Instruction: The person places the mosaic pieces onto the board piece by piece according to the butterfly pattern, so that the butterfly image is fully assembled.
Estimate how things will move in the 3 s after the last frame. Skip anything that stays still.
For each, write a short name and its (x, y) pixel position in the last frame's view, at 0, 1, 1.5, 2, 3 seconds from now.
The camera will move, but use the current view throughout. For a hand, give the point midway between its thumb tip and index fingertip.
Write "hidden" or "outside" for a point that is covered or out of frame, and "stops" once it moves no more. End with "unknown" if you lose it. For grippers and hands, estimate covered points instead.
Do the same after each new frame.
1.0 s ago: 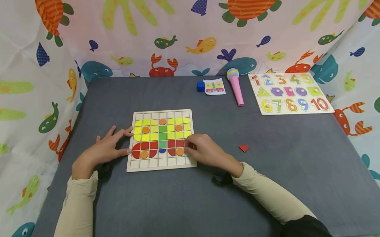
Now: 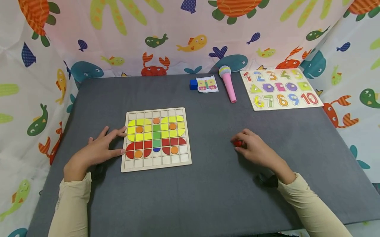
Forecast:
red quarter-circle mosaic piece: (238, 143) (210, 142) (187, 147) (182, 149) (183, 149)
left hand: (130, 142) (129, 142) (129, 141) (129, 141) (111, 110)
right hand: (234, 145) (213, 144) (191, 145) (186, 147) (211, 106)

